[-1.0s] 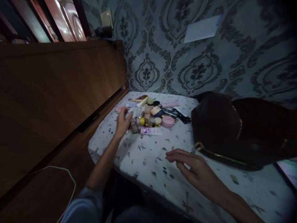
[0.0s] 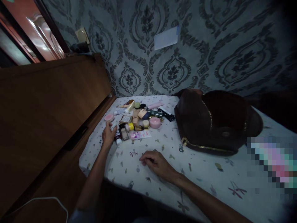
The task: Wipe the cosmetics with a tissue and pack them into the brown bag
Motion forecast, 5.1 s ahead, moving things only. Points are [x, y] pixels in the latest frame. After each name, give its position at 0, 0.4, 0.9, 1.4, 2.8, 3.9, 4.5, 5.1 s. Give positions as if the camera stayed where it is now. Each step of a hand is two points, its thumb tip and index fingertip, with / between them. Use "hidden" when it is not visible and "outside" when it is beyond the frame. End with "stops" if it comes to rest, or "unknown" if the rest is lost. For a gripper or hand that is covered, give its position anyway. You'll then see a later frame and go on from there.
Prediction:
white tissue: [114, 126] [114, 115] [114, 113] [114, 111] [162, 144] [149, 149] [158, 151] [156, 151]
round pink compact with clear case: [109, 118] hidden hidden hidden hidden [152, 146] stops
left hand: [116, 127]/[113, 126] [116, 115]/[114, 114] [115, 116]/[113, 114] [120, 111]/[117, 108] [163, 155]/[166, 146] [147, 152]/[148, 149] [159, 157]/[163, 154] [155, 155]/[158, 151]
right hand: [146, 160]/[139, 162] [147, 160]/[140, 162] [148, 159]/[140, 162] [150, 154]/[143, 152] [158, 152]/[157, 145] [153, 155]/[156, 143] [157, 154]/[155, 143] [155, 156]/[155, 139]

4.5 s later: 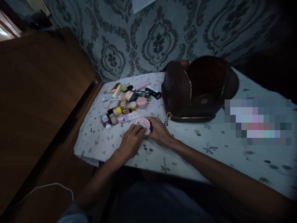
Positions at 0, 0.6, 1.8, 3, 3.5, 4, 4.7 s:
white tissue: [143, 128] [142, 129] [137, 126] [151, 129] [147, 134] [138, 132] [137, 124]
round pink compact with clear case: [144, 125] [145, 125] [144, 126] [152, 124] [144, 125] stops
left hand: [144, 134]/[148, 131] [141, 132]/[143, 128] [136, 129]/[137, 125] [146, 131]/[155, 128] [137, 141]/[148, 141] [131, 136]/[139, 136] [133, 125]/[139, 123]
right hand: [143, 131]/[142, 122] [143, 134]/[142, 119] [142, 135]/[144, 122] [148, 134]/[147, 109] [148, 134]/[144, 117] [146, 136]/[143, 120] [145, 134]/[142, 120]

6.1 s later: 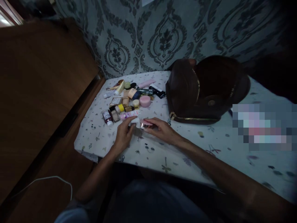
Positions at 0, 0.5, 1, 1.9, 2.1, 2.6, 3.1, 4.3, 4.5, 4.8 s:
white tissue: [136, 122] [141, 118] [147, 118] [149, 120] [147, 119] [145, 121] [146, 123] [147, 126] [146, 126] [144, 123]
round pink compact with clear case: [147, 124] [150, 122] [153, 120] [156, 123] [156, 122] [155, 122] [155, 124] [158, 125] [157, 124] [153, 126]
left hand: [135, 123]/[137, 117] [139, 120]/[142, 114] [141, 121]/[149, 116] [143, 123]/[151, 117] [143, 122]/[150, 116] [142, 123]/[147, 118] [142, 126]/[147, 118] [141, 130]/[146, 122] [138, 131]/[144, 123] [138, 126]/[144, 118]
right hand: [144, 129]/[142, 120] [148, 126]/[145, 121] [149, 124]/[149, 121] [149, 126]/[150, 121] [150, 125]/[149, 118] [149, 124]/[148, 118] [149, 127]/[148, 119] [155, 130]/[150, 122] [153, 128]/[150, 121] [149, 128]/[148, 121]

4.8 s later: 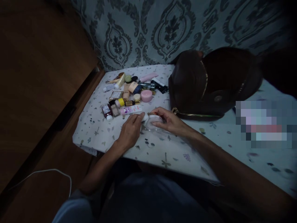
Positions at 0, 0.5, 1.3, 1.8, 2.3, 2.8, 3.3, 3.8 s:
white tissue: [145, 118] [149, 121] [151, 116] [158, 125] [157, 126] [143, 118] [149, 122] [139, 115]
round pink compact with clear case: [155, 121] [161, 119] [159, 112] [156, 111] [152, 118] [151, 120] [151, 120] [149, 119]
left hand: [139, 121]/[145, 113] [142, 126]/[148, 120] [146, 122]/[152, 111] [152, 130]/[160, 120] [150, 129]/[159, 123] [139, 119]/[144, 114] [142, 128]/[151, 121] [139, 117]/[141, 114]
right hand: [151, 123]/[150, 116] [154, 121]/[153, 116] [163, 106]/[156, 106] [165, 103]/[154, 103] [159, 109]/[148, 110] [156, 112]/[148, 112] [146, 131]/[145, 112] [145, 131]/[147, 113]

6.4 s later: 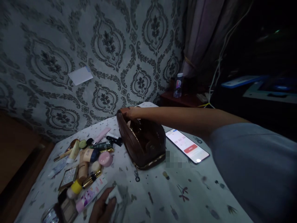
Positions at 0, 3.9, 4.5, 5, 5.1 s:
white tissue: hidden [85, 194] [70, 173] [82, 187] [85, 191]
square glittery compact: [69, 177] [69, 177] [61, 179] [53, 181] [51, 181]

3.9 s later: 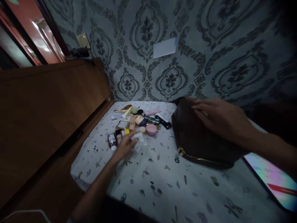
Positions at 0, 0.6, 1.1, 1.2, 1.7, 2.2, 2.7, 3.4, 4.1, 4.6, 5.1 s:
white tissue: [139, 139] [124, 123] [132, 135] [134, 139] [148, 160] [153, 163] [147, 152] [143, 154] [155, 130] [153, 129] [161, 133]
square glittery compact: [122, 125] [120, 122] [119, 120] [118, 120] [152, 165] [152, 165] [151, 165] [150, 163] [153, 162] stops
round pink jar: [151, 129] [151, 129] [151, 129] [151, 129] [151, 129] [151, 129] [151, 129] [151, 129] [154, 129] [156, 129] [162, 143]
left hand: [137, 139]/[139, 134] [128, 127]/[124, 121] unknown
right hand: [192, 109]/[191, 110] [150, 165]/[147, 167] [154, 167]/[149, 166] [154, 167]/[148, 164] [146, 172]/[146, 148] [149, 175]/[150, 144] [148, 177]/[149, 143] [145, 173]/[148, 152] [148, 167]/[152, 153] [158, 154]/[157, 145] [161, 151]/[162, 140]

